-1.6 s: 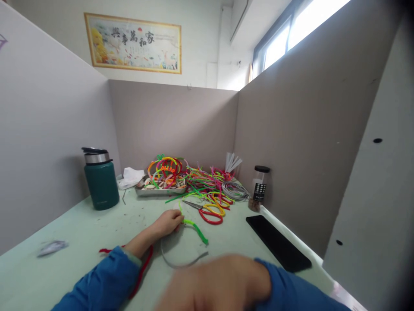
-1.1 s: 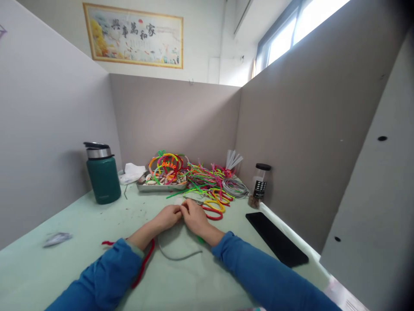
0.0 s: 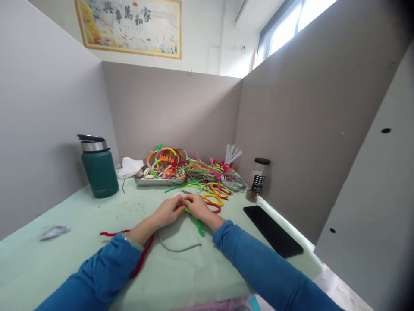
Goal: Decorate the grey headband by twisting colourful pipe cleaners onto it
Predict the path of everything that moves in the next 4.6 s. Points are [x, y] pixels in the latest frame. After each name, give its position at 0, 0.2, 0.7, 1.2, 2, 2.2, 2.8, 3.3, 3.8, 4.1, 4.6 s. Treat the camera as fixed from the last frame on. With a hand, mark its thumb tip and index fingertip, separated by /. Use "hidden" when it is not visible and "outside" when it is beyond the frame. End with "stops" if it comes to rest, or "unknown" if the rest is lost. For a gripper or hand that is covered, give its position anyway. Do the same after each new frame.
lime green pipe cleaner: [187, 209] [186, 208] [187, 208] [187, 208] [186, 206] [184, 206] [178, 217] [178, 218] [180, 216] [180, 216] [179, 213]

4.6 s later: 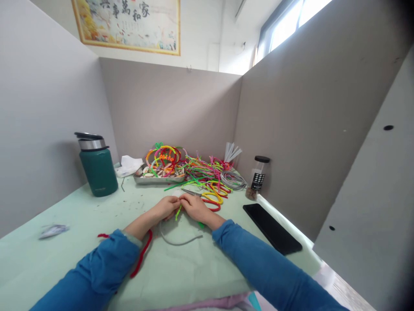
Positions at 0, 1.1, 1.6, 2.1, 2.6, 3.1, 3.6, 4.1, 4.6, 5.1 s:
lime green pipe cleaner: [179, 211] [179, 203] [183, 196] [185, 196] [186, 202] [185, 205] stops

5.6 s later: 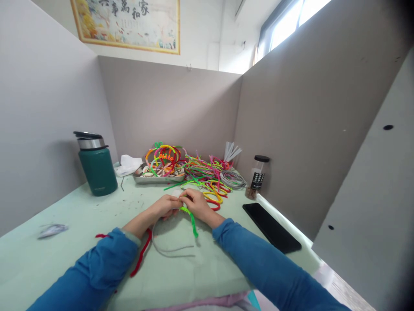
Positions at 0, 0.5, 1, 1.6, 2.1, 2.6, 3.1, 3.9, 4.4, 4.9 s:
lime green pipe cleaner: [184, 209] [184, 210] [185, 208] [184, 207] [184, 206] [183, 205] [181, 201] [182, 202] [183, 206] [184, 207]

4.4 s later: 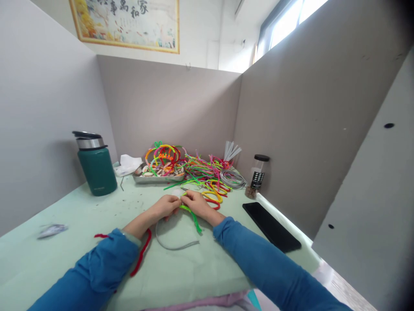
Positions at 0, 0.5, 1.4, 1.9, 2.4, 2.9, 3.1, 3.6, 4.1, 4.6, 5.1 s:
left hand: [185, 201]/[178, 210] [184, 201]/[178, 210] [187, 203]/[178, 210] [186, 205]/[180, 210] [186, 205]/[179, 210] [185, 205]/[179, 210] [185, 204]/[179, 210] [184, 202]/[182, 201] [184, 201]/[183, 199] [184, 202]/[183, 202] [183, 202]/[183, 205]

